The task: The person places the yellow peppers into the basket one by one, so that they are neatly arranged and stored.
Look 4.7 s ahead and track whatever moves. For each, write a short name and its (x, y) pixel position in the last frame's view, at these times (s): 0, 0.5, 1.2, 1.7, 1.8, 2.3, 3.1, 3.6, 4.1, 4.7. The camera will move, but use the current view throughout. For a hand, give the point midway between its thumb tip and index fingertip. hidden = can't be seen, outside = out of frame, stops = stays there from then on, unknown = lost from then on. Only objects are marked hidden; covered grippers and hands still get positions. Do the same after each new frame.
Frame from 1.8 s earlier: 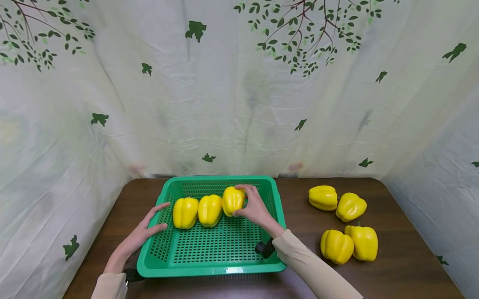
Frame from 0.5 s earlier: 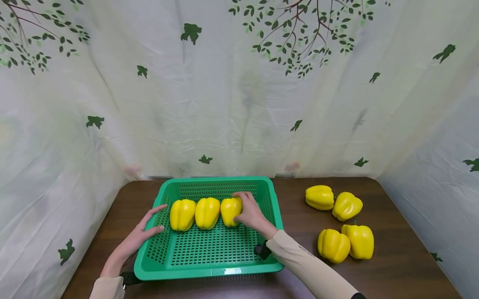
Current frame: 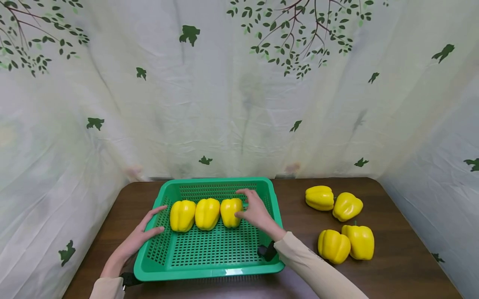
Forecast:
yellow bell pepper: (320, 198) (320, 198) (320, 198) (320, 198) (320, 198) (320, 198) (318, 197) (313, 198) (311, 197) (305, 198)
right hand: (229, 202) (238, 197) (266, 188) (290, 188) (295, 188) (312, 190) (311, 193) (309, 194) (309, 195) (301, 195)

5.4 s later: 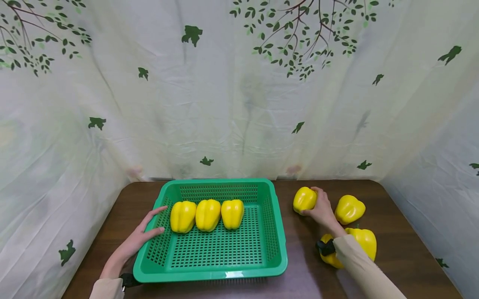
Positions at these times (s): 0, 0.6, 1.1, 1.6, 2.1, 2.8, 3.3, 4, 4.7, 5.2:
yellow bell pepper: (305, 200) (307, 198) (305, 193) (292, 191) (276, 194) (246, 208) (224, 219) (196, 238) (179, 248) (174, 251)
right hand: (300, 199) (302, 197) (300, 192) (288, 189) (272, 193) (241, 205) (219, 216) (190, 234) (174, 245) (170, 248)

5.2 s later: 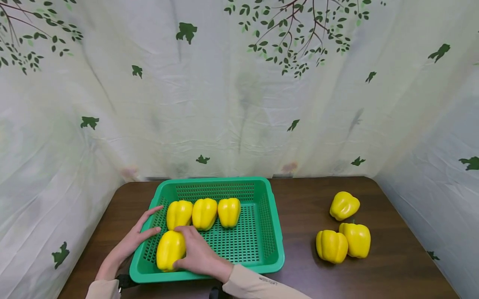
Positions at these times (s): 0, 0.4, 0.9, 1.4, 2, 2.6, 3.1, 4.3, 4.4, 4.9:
right hand: (167, 248) (167, 250) (172, 242) (196, 225) (225, 212) (252, 209) (271, 208) (309, 221) (310, 223) (309, 226)

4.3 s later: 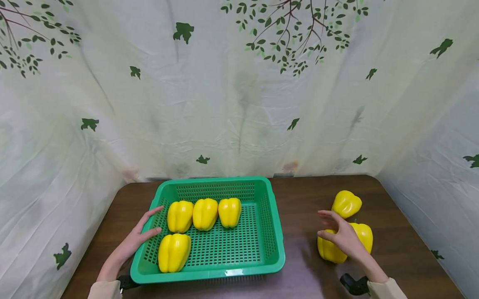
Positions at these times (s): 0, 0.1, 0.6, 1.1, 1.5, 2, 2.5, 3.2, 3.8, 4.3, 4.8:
yellow bell pepper: (331, 248) (331, 248) (330, 246) (325, 244) (307, 234) (305, 235) (304, 235) (300, 220) (292, 208) (278, 207) (261, 212)
right hand: (310, 221) (311, 223) (310, 225) (305, 220) (291, 214) (291, 220) (292, 233) (288, 218) (282, 206) (270, 206) (255, 210)

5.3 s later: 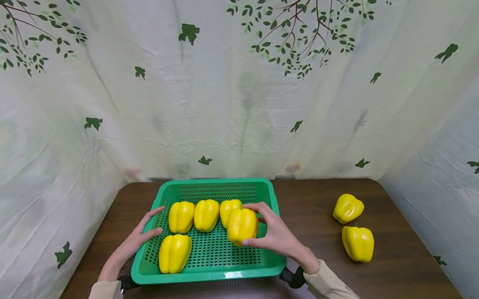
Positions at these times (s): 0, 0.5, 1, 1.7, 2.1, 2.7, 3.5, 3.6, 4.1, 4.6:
yellow bell pepper: (242, 226) (227, 238) (208, 242) (201, 251) (201, 253) (202, 251) (203, 253) (206, 253) stops
right hand: (235, 223) (219, 233) (201, 239) (194, 246) (197, 248) (197, 249) (198, 248) (199, 246) (219, 233) (247, 216)

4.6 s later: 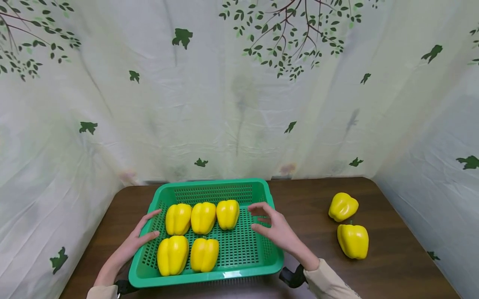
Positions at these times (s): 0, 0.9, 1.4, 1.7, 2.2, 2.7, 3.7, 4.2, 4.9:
yellow bell pepper: (343, 207) (343, 207) (343, 207) (343, 207) (343, 207) (342, 205) (340, 207) (335, 208) (332, 206)
right hand: (243, 216) (301, 198) (316, 196) (321, 197) (329, 198) (336, 201) (333, 207) (327, 208) (325, 207)

